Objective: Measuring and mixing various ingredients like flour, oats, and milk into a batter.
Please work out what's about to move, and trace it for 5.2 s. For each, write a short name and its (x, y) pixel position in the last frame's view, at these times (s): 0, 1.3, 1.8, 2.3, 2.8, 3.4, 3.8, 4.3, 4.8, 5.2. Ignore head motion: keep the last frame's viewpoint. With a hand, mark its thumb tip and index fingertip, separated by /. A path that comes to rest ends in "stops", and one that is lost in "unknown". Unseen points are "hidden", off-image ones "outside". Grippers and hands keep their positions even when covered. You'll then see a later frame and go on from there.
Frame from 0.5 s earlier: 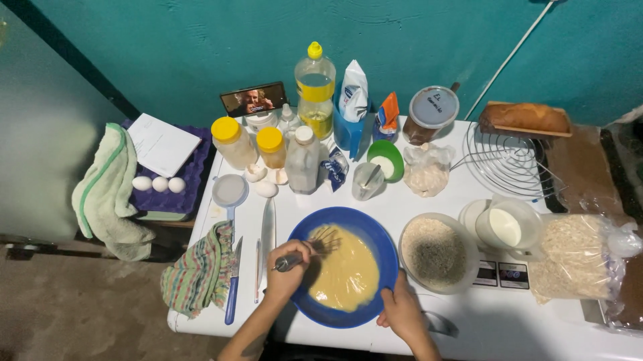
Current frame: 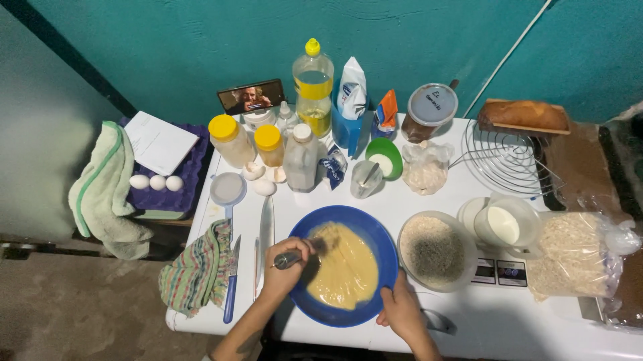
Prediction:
metal wire whisk: (304, 252) (319, 278) (323, 265) (307, 259) (312, 249) (329, 287) (301, 262) (328, 279) (324, 262) (322, 252)
left hand: (314, 270)/(312, 272) (311, 271)/(314, 275) (314, 268)/(321, 269) (318, 268)/(320, 274) (318, 260)/(320, 264) (319, 276)/(320, 280) (308, 268)/(308, 270) (321, 271)/(321, 272) (323, 265)/(327, 270) (329, 270)/(329, 274)
right hand: (384, 289)/(389, 274) (382, 292)/(390, 270) (383, 291)/(391, 272) (385, 291)/(394, 270) stops

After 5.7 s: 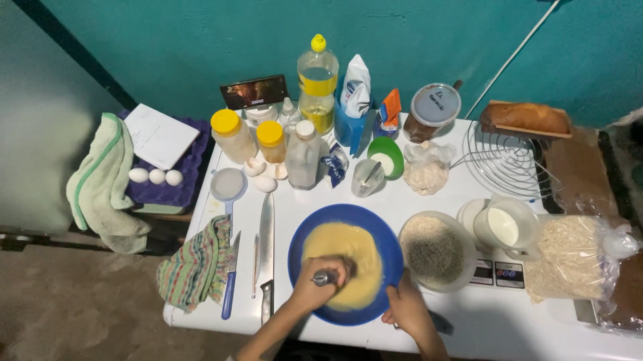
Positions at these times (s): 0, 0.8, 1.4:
metal wire whisk: (334, 272) (319, 280) (347, 284)
left hand: (328, 274)/(331, 275) (315, 279)/(317, 282) (330, 281)/(338, 283)
right hand: (391, 286)/(399, 271) (390, 285)/(401, 265) (395, 279)/(403, 257)

